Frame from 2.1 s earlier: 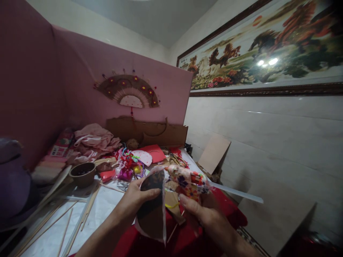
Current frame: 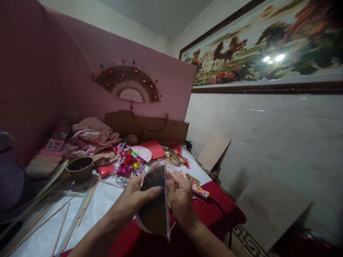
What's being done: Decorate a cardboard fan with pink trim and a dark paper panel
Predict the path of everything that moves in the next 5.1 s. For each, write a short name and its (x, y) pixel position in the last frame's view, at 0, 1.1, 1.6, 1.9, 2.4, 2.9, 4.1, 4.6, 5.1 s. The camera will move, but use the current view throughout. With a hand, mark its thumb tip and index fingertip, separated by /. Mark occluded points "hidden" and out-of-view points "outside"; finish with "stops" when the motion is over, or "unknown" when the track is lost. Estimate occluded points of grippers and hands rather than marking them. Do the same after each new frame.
semicircular cardboard fan with pink trim: (154, 201) (155, 206) (155, 204) (155, 204) (156, 204) (157, 205) (153, 192) (155, 197) (155, 199)
floral hot glue gun: (193, 185) (193, 185) (193, 185) (193, 185) (193, 185) (193, 185) (193, 177) (206, 174) (192, 179)
left hand: (163, 188)/(166, 173) (166, 192)/(169, 177) (166, 190)/(168, 176) (166, 191)/(168, 173) (166, 191)/(168, 174) (166, 194)/(169, 176) (159, 181)/(154, 161) (163, 185)/(160, 164) (165, 189)/(167, 172)
right hand: (168, 175)/(168, 190) (173, 168)/(165, 183) (168, 172)/(166, 186) (172, 170)/(167, 183) (172, 174)/(169, 190) (169, 173)/(166, 183) (195, 181)/(194, 179) (202, 184)/(196, 196) (186, 189)/(187, 206)

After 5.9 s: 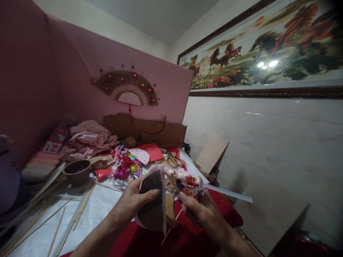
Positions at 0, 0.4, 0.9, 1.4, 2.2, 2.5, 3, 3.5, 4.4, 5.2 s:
floral hot glue gun: (186, 183) (184, 183) (188, 182) (185, 182) (183, 182) (183, 182) (184, 182) (185, 180) (184, 190) (185, 186)
left hand: (162, 191)/(163, 178) (161, 191)/(162, 172) (160, 189)/(159, 168) (161, 190)/(161, 171) (161, 191)/(162, 172) (162, 191)/(164, 174) (162, 191)/(164, 175) (161, 190)/(161, 171) (155, 185)/(153, 165) (158, 186)/(156, 164)
right hand: (183, 192)/(185, 207) (182, 193)/(175, 190) (181, 192)/(183, 212) (181, 191)/(174, 189) (180, 192)/(175, 191) (180, 190)/(173, 189) (181, 190)/(175, 185) (180, 189)/(181, 207) (192, 197)/(184, 188) (176, 177)/(170, 183)

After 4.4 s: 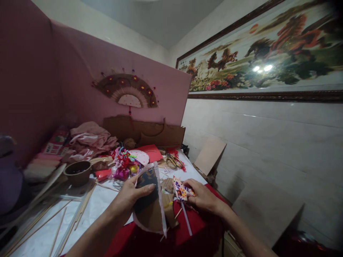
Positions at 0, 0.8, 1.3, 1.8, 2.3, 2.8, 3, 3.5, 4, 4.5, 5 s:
semicircular cardboard fan with pink trim: (148, 201) (151, 196) (149, 188) (152, 201) (155, 204) (156, 209) (156, 211) (157, 211) (159, 206) stops
floral hot glue gun: (182, 190) (183, 185) (185, 180) stops
left hand: (155, 185)/(153, 165) (157, 185)/(156, 165) (152, 180)/(153, 168) (145, 171)/(150, 177) (146, 174)/(148, 175) (148, 176)/(149, 174) (147, 178)/(149, 176) (146, 181)/(154, 178) (147, 179)/(151, 171) (149, 178)/(150, 177) (147, 181)/(153, 177)
right hand: (190, 196)/(182, 188) (175, 177)/(169, 182) (150, 172)/(147, 179) (148, 185)/(150, 195) (149, 188)/(152, 197) (151, 184)/(150, 197) (150, 183)/(152, 195) (151, 180)/(153, 191) stops

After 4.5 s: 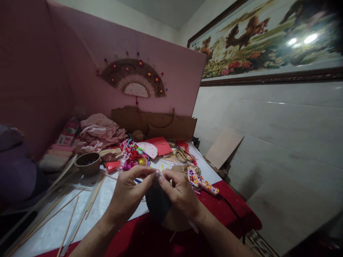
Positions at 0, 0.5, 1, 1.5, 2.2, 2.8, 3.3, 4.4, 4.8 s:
semicircular cardboard fan with pink trim: (166, 206) (165, 205) (163, 198) (156, 196) (151, 212) (163, 166) (151, 157) (148, 175) (145, 174)
left hand: (156, 174)/(158, 173) (153, 178)/(160, 173) (155, 181)/(164, 169) (161, 177)/(152, 163) (162, 188)/(159, 166) (130, 158)/(124, 150) (152, 166)/(160, 175) (154, 175)/(160, 165) (155, 172)/(157, 163)
right hand: (160, 178)/(159, 187) (160, 177)/(160, 186) (162, 169)/(156, 175) (164, 169)/(162, 180) (167, 179)/(168, 190) (188, 162)/(186, 168) (175, 173)/(170, 174) (163, 160)/(162, 166) (161, 160)/(157, 166)

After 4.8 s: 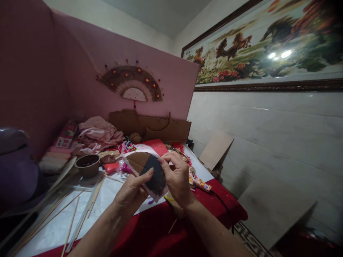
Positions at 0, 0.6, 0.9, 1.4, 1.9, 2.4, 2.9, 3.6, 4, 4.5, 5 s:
semicircular cardboard fan with pink trim: (147, 171) (137, 166) (136, 166) (137, 167) (137, 168) (138, 167) (137, 167) (135, 165) (134, 166) (135, 166) (138, 168)
left hand: (156, 170)/(157, 162) (144, 163)/(145, 156) (142, 163)/(145, 155) (145, 164)/(146, 156) (146, 167)/(146, 163) (147, 166)/(147, 161) (146, 166)/(146, 160) (146, 163)/(143, 155) (151, 166)/(146, 156) (151, 166)/(143, 153) (146, 165)/(146, 158)
right hand: (162, 159)/(158, 164) (160, 177)/(158, 186) (158, 181)/(155, 188) (159, 180)/(154, 193) (155, 181)/(155, 193) (161, 176)/(157, 188) (158, 177)/(158, 191) (168, 178)/(160, 187) (166, 176)/(165, 180) stops

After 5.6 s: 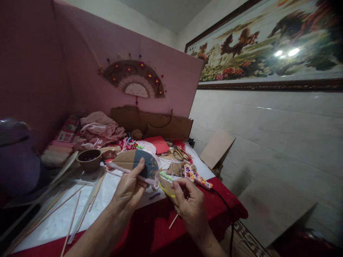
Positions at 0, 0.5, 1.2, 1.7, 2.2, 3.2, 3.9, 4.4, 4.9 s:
semicircular cardboard fan with pink trim: (136, 164) (133, 167) (132, 162) (132, 162) (138, 166) (148, 169) stops
floral hot glue gun: (194, 176) (194, 176) (194, 175) (196, 170) (192, 170) (193, 188) (186, 200) (186, 199) (184, 201)
left hand: (145, 162)/(144, 155) (143, 164)/(142, 159) (143, 160)/(142, 156) (143, 161)/(142, 158) (148, 164)/(146, 161) (159, 168)/(159, 165) stops
right hand: (175, 184)/(172, 189) (181, 188)/(175, 189) (200, 182)/(196, 175) (197, 175)/(195, 166) (192, 175)/(191, 172) (188, 192)/(194, 211) (182, 203)/(175, 201) (182, 203)/(177, 200) (181, 207)/(173, 196)

